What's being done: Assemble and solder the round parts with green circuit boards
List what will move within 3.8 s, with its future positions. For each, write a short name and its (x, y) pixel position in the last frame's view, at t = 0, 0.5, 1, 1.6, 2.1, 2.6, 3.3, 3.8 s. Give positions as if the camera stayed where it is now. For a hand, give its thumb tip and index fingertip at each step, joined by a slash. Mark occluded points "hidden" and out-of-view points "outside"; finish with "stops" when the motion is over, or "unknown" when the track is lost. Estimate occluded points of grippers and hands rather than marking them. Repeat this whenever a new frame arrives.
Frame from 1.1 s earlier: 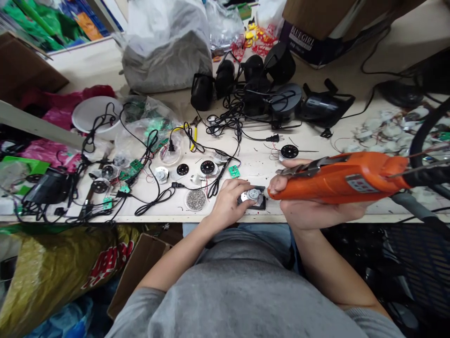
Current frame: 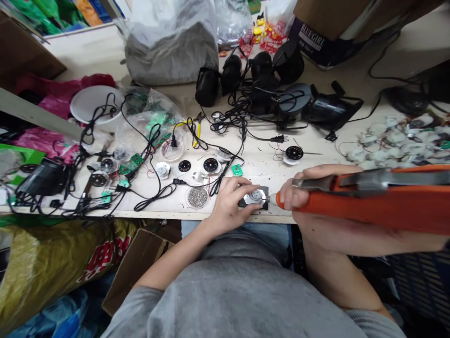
orange electric screwdriver: (373, 199) (299, 174) (325, 170) (361, 164) (337, 184) (340, 186) (326, 192) (372, 221)
left hand: (261, 203)/(259, 188) (249, 199)/(240, 203) (248, 197)/(243, 201) (236, 190)/(241, 188) (257, 200)/(253, 204) (255, 201)/(252, 203) (254, 200)/(252, 202) (251, 207)/(254, 205)
right hand: outside/(320, 175) (339, 179)/(264, 166) unknown

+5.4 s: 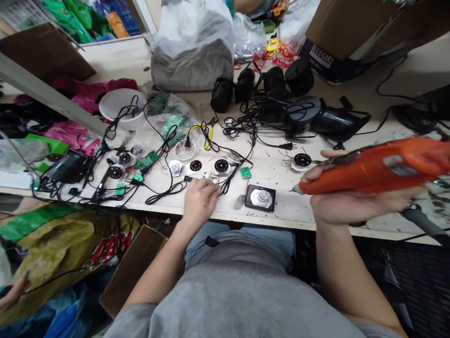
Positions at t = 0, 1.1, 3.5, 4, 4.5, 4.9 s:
left hand: (222, 188)/(222, 189) (248, 204)/(256, 195) (219, 199)/(229, 199) (216, 201)/(225, 202) (228, 202)/(234, 203) (212, 199)/(215, 194)

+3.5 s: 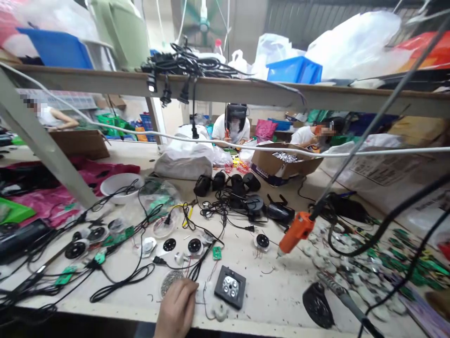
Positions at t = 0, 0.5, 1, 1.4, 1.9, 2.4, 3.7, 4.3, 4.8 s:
round silver-white plate: hidden hidden hidden hidden hidden (191, 292) hidden (230, 281) (229, 282)
small round motor with red wires: (219, 309) (219, 309) (219, 309) (219, 309) (215, 305) hidden (205, 301) (218, 306) (206, 286)
small green circuit board: (217, 253) (217, 253) (217, 253) (217, 253) (217, 253) (217, 253) (205, 281) (206, 289) hidden
left hand: (188, 289)/(199, 288) (184, 290)/(193, 291) (197, 292)/(202, 292) (180, 288)/(184, 280) (202, 308)/(214, 279) (200, 298)/(200, 283) (205, 306)/(223, 300) (214, 319)/(228, 302) (219, 299)/(217, 287)

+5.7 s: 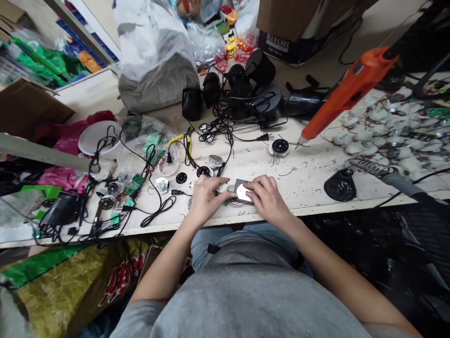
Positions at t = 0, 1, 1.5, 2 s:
round silver-white plate: (244, 192) (249, 195) (249, 196) (254, 197)
small round motor with red wires: (219, 191) (241, 193) hidden hidden
left hand: (235, 193)/(229, 181) (248, 198)/(246, 190) (251, 196)/(250, 189) (253, 197)/(255, 188)

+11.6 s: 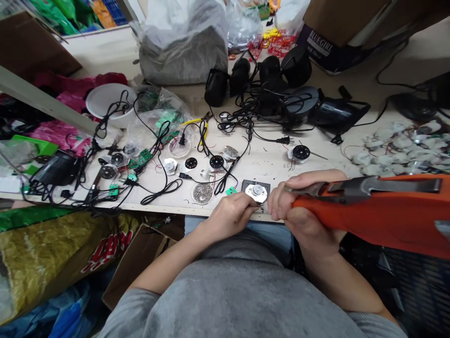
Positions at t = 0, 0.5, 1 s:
orange electric screwdriver: (376, 208) (373, 207) (382, 174)
left hand: (252, 205)/(253, 210) (255, 205)/(257, 210) (257, 193)/(252, 198)
right hand: (293, 214)/(291, 185) (294, 213)/(297, 184) (305, 170)/(313, 163)

